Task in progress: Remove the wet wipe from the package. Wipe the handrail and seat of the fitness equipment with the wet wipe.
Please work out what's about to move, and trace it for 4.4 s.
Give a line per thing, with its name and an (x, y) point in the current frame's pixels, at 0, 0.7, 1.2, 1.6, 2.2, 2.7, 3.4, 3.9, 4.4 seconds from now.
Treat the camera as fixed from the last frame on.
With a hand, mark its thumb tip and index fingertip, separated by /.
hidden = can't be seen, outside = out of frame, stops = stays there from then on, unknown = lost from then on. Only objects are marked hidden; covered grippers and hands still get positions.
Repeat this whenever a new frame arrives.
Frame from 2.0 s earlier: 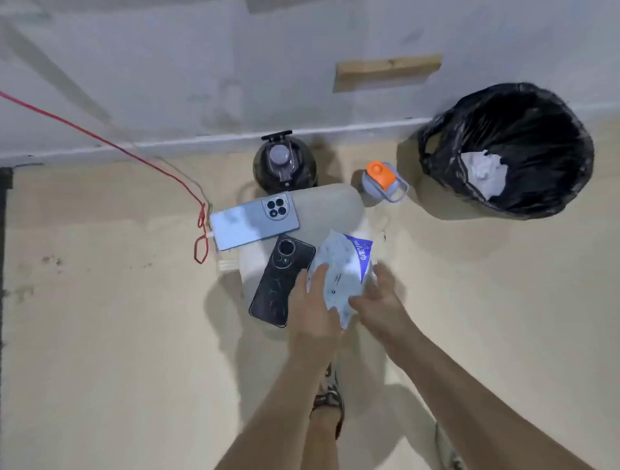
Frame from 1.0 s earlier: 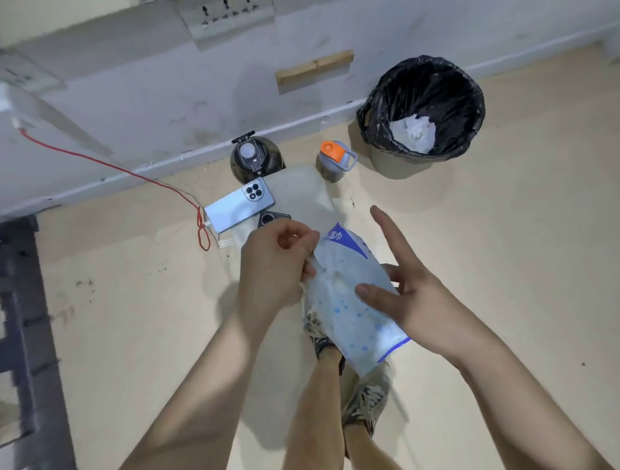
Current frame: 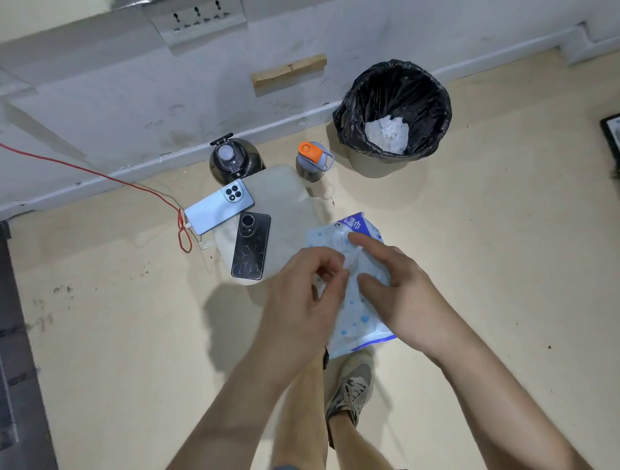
blue wet wipe package: (353, 286) (347, 256) (334, 255) (288, 223) (295, 219) stops
white wet wipe: hidden (334, 251) (249, 263) (234, 253) (270, 249) (331, 237) hidden hidden hidden
left hand: (339, 271)/(342, 275) (323, 247)/(325, 259) (228, 247)/(237, 233) (244, 241)/(244, 235) (273, 237)/(279, 232) (315, 207)/(323, 211) unknown
right hand: (362, 273)/(347, 230) (336, 264)/(341, 216) (340, 252)/(337, 216) (290, 224)/(279, 208) (299, 257)/(297, 234) (363, 199)/(349, 217) unknown

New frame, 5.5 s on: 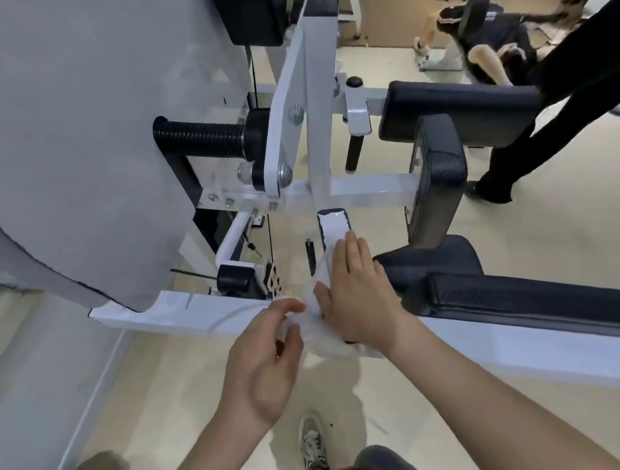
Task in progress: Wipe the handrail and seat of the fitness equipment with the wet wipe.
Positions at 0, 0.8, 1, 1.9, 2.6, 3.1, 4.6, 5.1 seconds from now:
white wet wipe: (322, 315) (326, 224) (333, 200) (595, 317) (464, 295) (426, 287) (538, 271) (511, 273)
left hand: (296, 321)/(309, 311) (326, 228)/(308, 222) (315, 211)/(318, 212) (561, 275)/(556, 281) (522, 317)/(518, 289) (595, 306)/(610, 274) (489, 285)/(458, 300) (506, 287)/(469, 288)
right hand: (319, 278)/(342, 244) (338, 201)/(327, 197) (345, 178)/(338, 189) (589, 295)/(583, 275) (486, 303)/(435, 276) (453, 296)/(401, 273) (566, 262)/(506, 280) (528, 280)/(488, 263)

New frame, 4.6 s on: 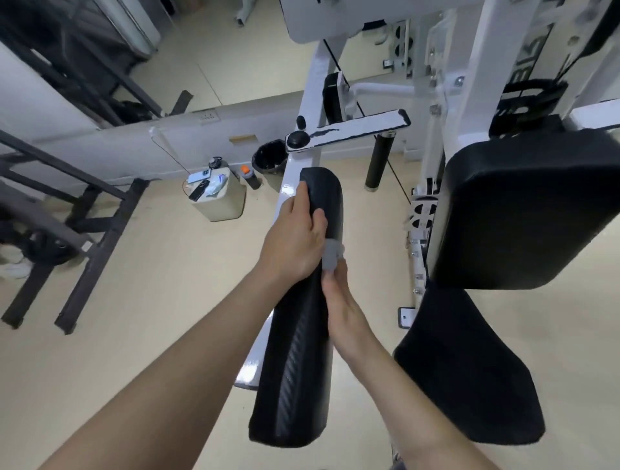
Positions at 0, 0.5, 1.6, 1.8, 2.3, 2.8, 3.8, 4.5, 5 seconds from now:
white wet wipe: (332, 254) (326, 222) (325, 425) (291, 354) (314, 349) (332, 346) (272, 337) (253, 366) (295, 287)
left hand: (318, 210)/(309, 194) (307, 206)/(308, 182) (296, 316)/(306, 271) (294, 323)/(304, 282) (320, 325)/(317, 275) (318, 267)/(315, 228) (226, 323)/(241, 289) (232, 425)/(248, 392) (237, 370)/(269, 347)
right hand: (330, 258)/(328, 233) (321, 240)/(333, 200) (305, 448)/(323, 382) (284, 382)/(292, 323) (295, 388)/(315, 337) (323, 360)/(323, 315) (255, 388)/(249, 347) (262, 361)/(301, 308) (288, 298)/(315, 240)

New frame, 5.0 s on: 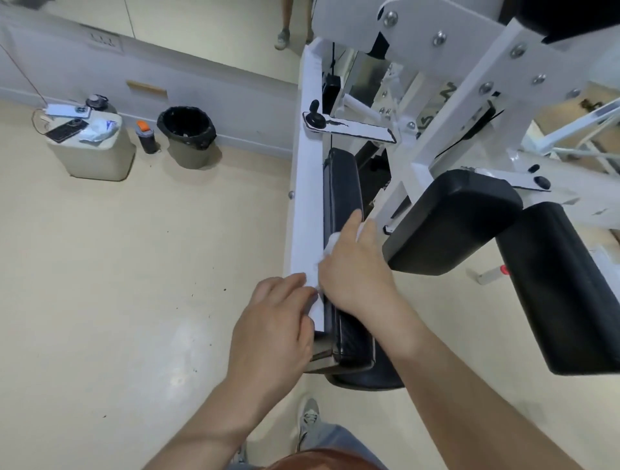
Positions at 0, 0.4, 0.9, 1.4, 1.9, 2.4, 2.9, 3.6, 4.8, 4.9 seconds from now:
white wet wipe: (335, 247) (322, 177) (344, 319) (360, 337) (421, 265) (482, 250) (490, 208) (511, 207) (482, 176) (499, 182)
left hand: (299, 314)/(315, 297) (314, 283)/(309, 253) (301, 279)/(315, 252) (348, 281)/(357, 263) (408, 252)/(412, 264) (455, 234)/(465, 245) (496, 167)/(484, 170) (512, 224)/(513, 188) (481, 205)/(483, 175) (494, 212)/(508, 186)
right hand: (330, 256)/(362, 209) (317, 173)/(349, 153) (325, 314)/(372, 277) (349, 341)/(371, 289) (407, 268)/(401, 236) (495, 235)/(484, 236) (507, 195)/(531, 225) (540, 213)/(529, 213) (496, 197)/(482, 167) (506, 203)/(496, 177)

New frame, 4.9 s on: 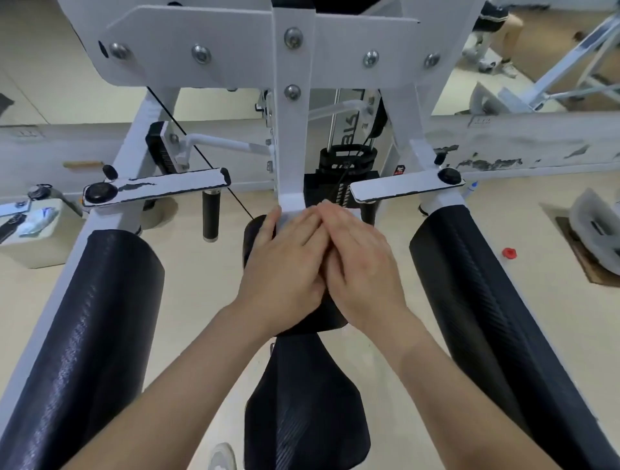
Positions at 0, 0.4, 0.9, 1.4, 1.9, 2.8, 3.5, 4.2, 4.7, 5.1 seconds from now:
white wet wipe: (320, 217) (355, 244) (341, 306) (345, 301) (352, 253) (283, 243) (267, 256) (276, 292) (272, 326) (261, 325)
left hand: (322, 260)/(339, 217) (284, 214)/(297, 205) (283, 215)/(294, 207) (286, 217)/(295, 211) (281, 213)/(302, 214) (252, 230)/(267, 220) (257, 235)/(240, 204) (298, 289)/(258, 257) (279, 326)/(270, 335) (269, 327)/(271, 341)
right hand: (332, 246)/(318, 211) (323, 204)/(329, 200) (367, 298)/(345, 285) (345, 306)/(368, 301) (341, 250)/(377, 240) (248, 250)/(268, 213) (263, 256)/(236, 210) (301, 253)/(291, 225) (278, 337)/(292, 333) (281, 333)/(287, 340)

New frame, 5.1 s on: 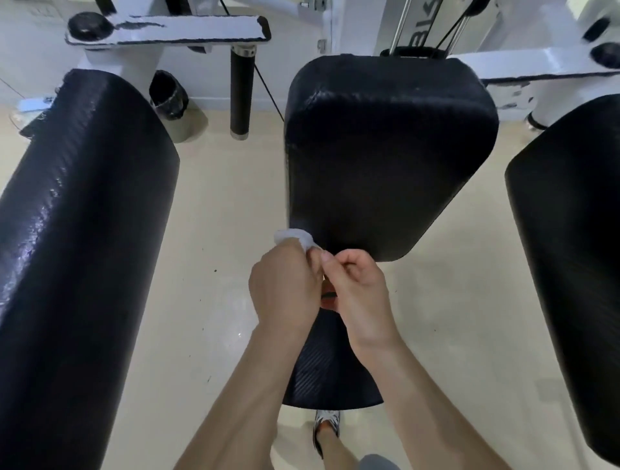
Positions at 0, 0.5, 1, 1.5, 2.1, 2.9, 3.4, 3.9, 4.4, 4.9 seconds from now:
white wet wipe: (295, 240) (346, 267) (345, 342) (330, 369) (331, 361) (324, 282) (322, 266) (340, 286) (358, 326) (321, 352)
left hand: (305, 245)/(307, 262) (332, 263)/(343, 256) (319, 329)/(323, 319) (289, 390)/(290, 368) (263, 385)/(262, 356) (262, 329)/(274, 337) (279, 326)/(273, 316) (279, 326)/(273, 317) (280, 328)/(275, 310) (283, 351)/(278, 323)
right hand: (320, 254)/(325, 264) (353, 259)/(351, 259) (376, 349)/(376, 345) (351, 363)/(369, 350) (313, 361)/(332, 337) (312, 283)/(322, 261) (319, 264)/(334, 245) (340, 286)/(350, 277) (358, 322)/(379, 309) (303, 365)/(321, 336)

